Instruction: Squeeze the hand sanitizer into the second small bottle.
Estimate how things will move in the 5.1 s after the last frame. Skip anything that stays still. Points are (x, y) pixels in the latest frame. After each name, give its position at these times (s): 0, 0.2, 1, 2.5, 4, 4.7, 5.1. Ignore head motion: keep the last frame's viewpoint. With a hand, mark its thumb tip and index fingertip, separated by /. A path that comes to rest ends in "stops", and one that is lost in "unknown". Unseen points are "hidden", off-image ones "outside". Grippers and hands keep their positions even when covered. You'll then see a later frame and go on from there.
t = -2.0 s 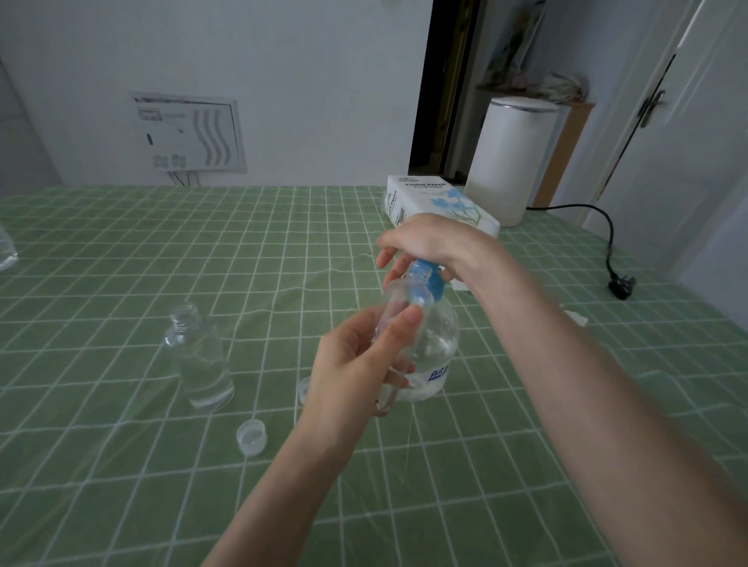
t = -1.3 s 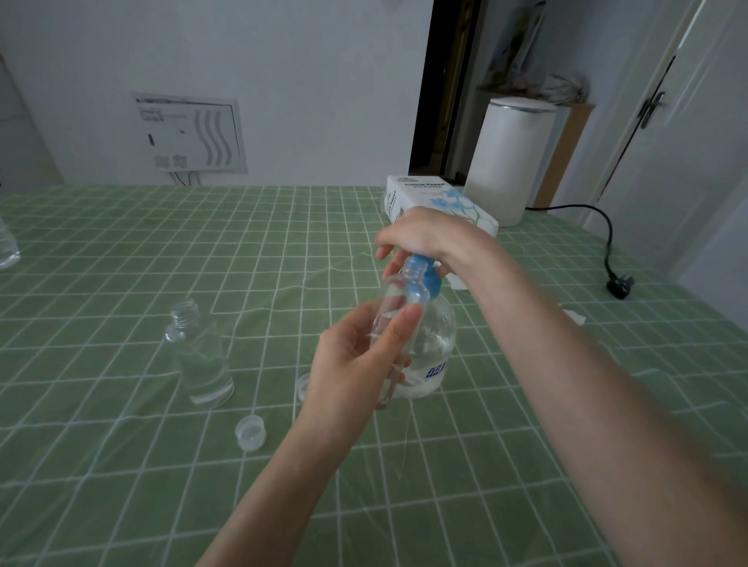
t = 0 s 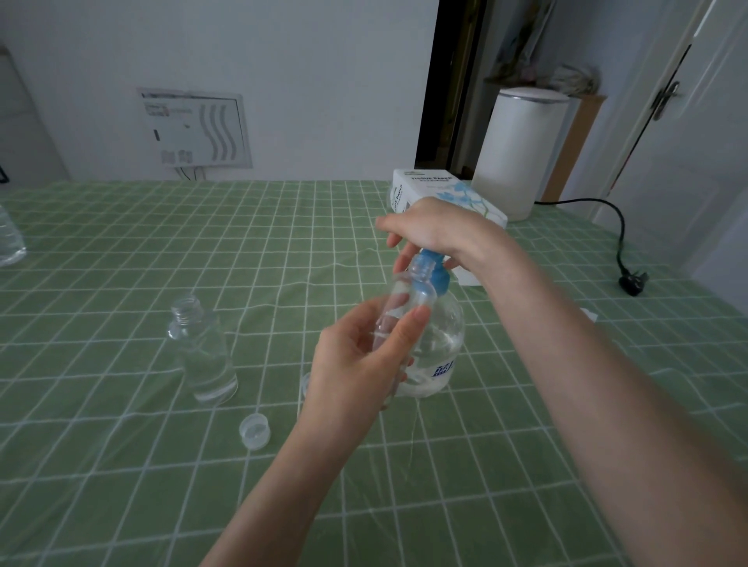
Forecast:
left hand: (429, 313)/(431, 301) (429, 310)/(434, 304) (429, 314)/(428, 300) (434, 313)/(437, 314) (436, 314)/(441, 315) (435, 315)/(442, 318) (436, 316)/(436, 303)
right hand: (379, 220)/(386, 245) (375, 223)/(381, 250) (383, 231)/(382, 250) (383, 248)/(386, 250) (382, 244)/(384, 247) (381, 242)/(382, 245) (379, 237)/(382, 242)

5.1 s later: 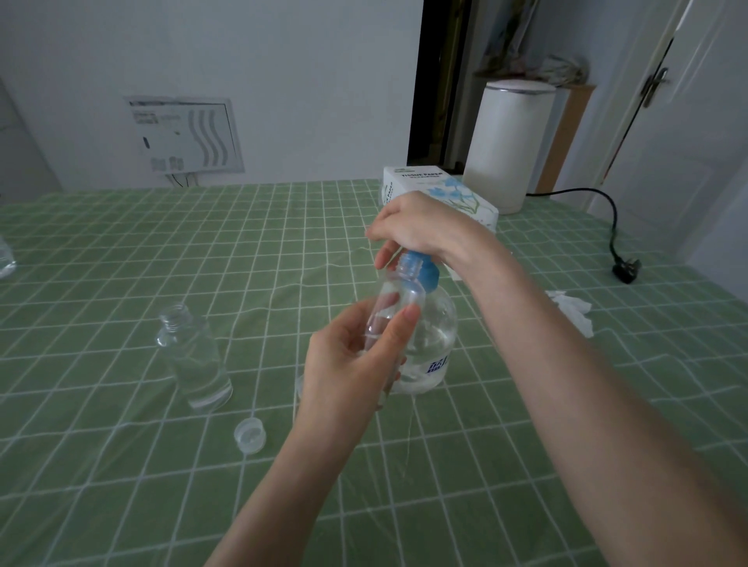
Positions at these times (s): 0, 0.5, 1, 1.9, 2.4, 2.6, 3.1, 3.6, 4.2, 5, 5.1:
left hand: (423, 313)/(424, 300) (424, 315)/(432, 311) (424, 309)/(432, 294) (420, 310)/(429, 304) (421, 315)/(421, 299) (418, 310)/(426, 296) (424, 311)/(429, 308) (425, 312)/(428, 320) (421, 310)/(425, 309) (421, 310)/(425, 311) (420, 310)/(427, 317)
right hand: (368, 236)/(372, 241) (358, 253)/(367, 250) (357, 238)/(367, 237) (366, 237)/(372, 239) (365, 235)/(374, 241) (364, 233)/(373, 239) (366, 244)/(374, 242) (370, 249)/(376, 248) (367, 243)/(373, 246) stops

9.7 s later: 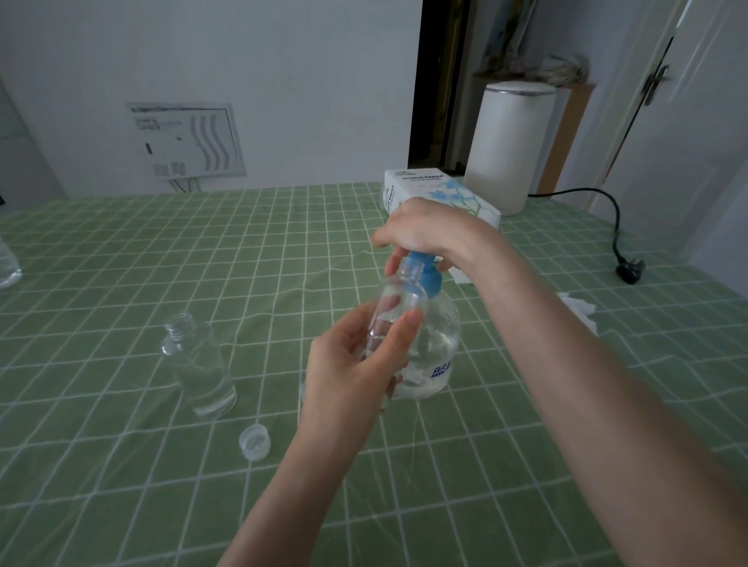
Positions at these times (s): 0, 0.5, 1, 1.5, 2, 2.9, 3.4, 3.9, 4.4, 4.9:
left hand: (425, 318)/(428, 303) (426, 319)/(431, 324) (426, 316)/(435, 305) (428, 321)/(437, 313) (428, 317)/(433, 315) (426, 318)/(435, 314) (424, 316)/(431, 314) (427, 319)/(434, 315) (423, 314)/(433, 303) (424, 321)/(428, 315)
right hand: (372, 236)/(378, 240) (374, 252)/(376, 255) (371, 240)/(373, 243) (376, 250)/(379, 252) (383, 251)/(385, 267) (384, 249)/(384, 258) (378, 237)/(381, 245) (382, 254)/(383, 256) (380, 241)/(379, 244) (383, 254)/(384, 255)

